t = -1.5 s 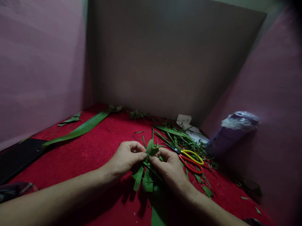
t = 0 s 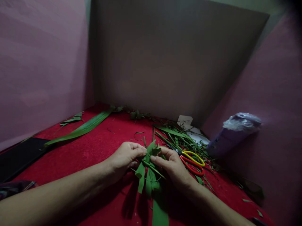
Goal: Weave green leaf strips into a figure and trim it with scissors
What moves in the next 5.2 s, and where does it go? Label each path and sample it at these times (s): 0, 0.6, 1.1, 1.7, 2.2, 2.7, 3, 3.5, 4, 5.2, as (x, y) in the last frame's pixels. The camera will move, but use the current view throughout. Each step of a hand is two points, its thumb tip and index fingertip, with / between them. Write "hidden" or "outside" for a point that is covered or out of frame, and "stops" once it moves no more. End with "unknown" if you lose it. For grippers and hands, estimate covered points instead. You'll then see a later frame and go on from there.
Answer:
woven green leaf figure: (148, 165) (148, 164) (149, 164) (146, 157) (146, 156) (148, 157) (148, 158) (148, 159) (148, 159) (149, 162)
left hand: (149, 153)/(149, 156) (149, 153)/(148, 155) (150, 155)/(149, 155) (147, 147)/(145, 150) (147, 146)/(145, 149) (147, 148)/(145, 151) (148, 150)/(145, 153) (148, 147)/(145, 151) (147, 147)/(144, 151) (150, 150)/(147, 155)
right hand: (152, 158)/(153, 159) (152, 157)/(152, 156) (152, 157)/(152, 155) (153, 151)/(159, 161) (158, 146)/(156, 157) (153, 152)/(160, 161) (153, 153)/(159, 160) (154, 151)/(158, 158) (154, 151)/(158, 157) (150, 155)/(149, 156)

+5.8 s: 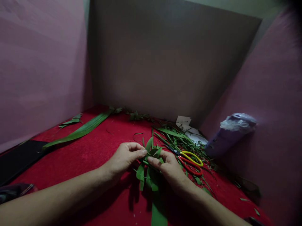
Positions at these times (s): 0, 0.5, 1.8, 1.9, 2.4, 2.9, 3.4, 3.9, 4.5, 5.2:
woven green leaf figure: (148, 162) (147, 158) (150, 157) stops
left hand: (150, 151)/(146, 155) (148, 150)/(142, 155) (151, 155)/(151, 155) (151, 156)/(151, 155) (151, 155)/(147, 154) (148, 159)/(149, 154) (150, 159)/(150, 155) (149, 155)/(147, 153) (151, 159)/(147, 157) (152, 158)/(148, 156)
right hand: (147, 159)/(145, 156) (154, 149)/(156, 159) (155, 149)/(156, 158) (154, 150)/(155, 158) (156, 150)/(156, 158) (151, 155)/(152, 160) (152, 155)/(158, 163) (152, 155)/(156, 159) (152, 156)/(153, 159) (151, 157)/(155, 159)

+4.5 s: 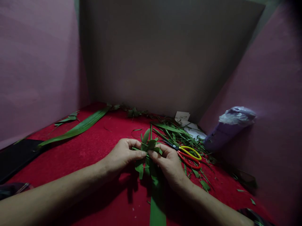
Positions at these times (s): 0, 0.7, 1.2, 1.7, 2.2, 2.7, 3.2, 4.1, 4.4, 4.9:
left hand: (149, 154)/(145, 152) (150, 154)/(146, 151) (151, 156)/(146, 153) (152, 155)/(148, 150) (146, 148)/(144, 146) (148, 150)/(145, 149) (144, 149)/(143, 148) (147, 146)/(144, 144) stops
right hand: (150, 152)/(152, 155) (149, 153)/(153, 155) (148, 154)/(149, 155) (149, 154)/(151, 156) (153, 149)/(153, 153) (152, 149)/(152, 153) (156, 144)/(156, 155) (151, 148)/(154, 157) (150, 151)/(150, 150) (147, 154)/(147, 149)

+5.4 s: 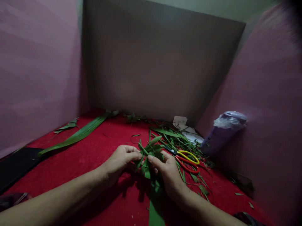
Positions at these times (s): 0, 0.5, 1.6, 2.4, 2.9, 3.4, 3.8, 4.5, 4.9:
woven green leaf figure: (149, 156) (149, 156) (149, 156) (148, 155) (147, 156) (148, 156) (145, 155) (144, 151) (149, 146)
left hand: (145, 156)/(142, 159) (146, 158)/(140, 162) (148, 161)/(144, 164) (144, 160)/(144, 161) (145, 159)/(146, 161) (145, 158)/(142, 160) (143, 150)/(141, 152) (142, 148)/(141, 150) (143, 149)/(140, 149)
right hand: (148, 156)/(151, 156) (149, 157)/(151, 159) (149, 156)/(150, 157) (147, 162)/(151, 159) (147, 160)/(149, 157) (147, 159)/(150, 155) (148, 158)/(149, 156) (149, 155)/(151, 153) (155, 149)/(158, 147)

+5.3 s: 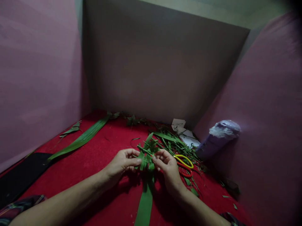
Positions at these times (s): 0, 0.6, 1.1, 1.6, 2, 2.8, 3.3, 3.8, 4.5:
woven green leaf figure: (148, 154) (143, 154) (140, 157) (143, 157) (138, 153) (138, 151) (139, 152) stops
left hand: (143, 160)/(142, 158) (143, 159)/(145, 159) (143, 158)/(146, 159) (140, 151)/(142, 158) (137, 146)/(136, 155) (134, 146)/(133, 150) (137, 149)/(134, 150) stops
right hand: (154, 156)/(157, 155) (149, 161)/(151, 155) (146, 165)/(150, 157) (150, 156)/(152, 163) (153, 155)/(152, 159) (158, 153)/(156, 153) (155, 157)/(153, 157) (156, 158)/(155, 160) (156, 159)/(156, 162)

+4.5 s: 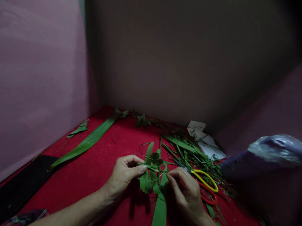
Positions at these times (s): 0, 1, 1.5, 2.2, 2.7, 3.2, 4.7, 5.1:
scissors with red and yellow handles: (198, 178) (198, 178) (198, 178) (198, 178) (198, 178) (198, 178) (204, 189) (193, 204)
left hand: (148, 167)/(144, 166) (148, 167)/(145, 167) (148, 167)/(145, 167) (148, 164)/(147, 162) (146, 160)/(147, 161) (146, 159)/(148, 164) (144, 158)/(144, 162) (145, 160)/(143, 164)
right hand: (171, 179)/(170, 183) (170, 178)/(171, 184) (169, 178)/(167, 174) (168, 181)/(165, 183) (164, 179)/(163, 180) (164, 177)/(162, 181) (213, 205)/(201, 180) outside/(192, 203)

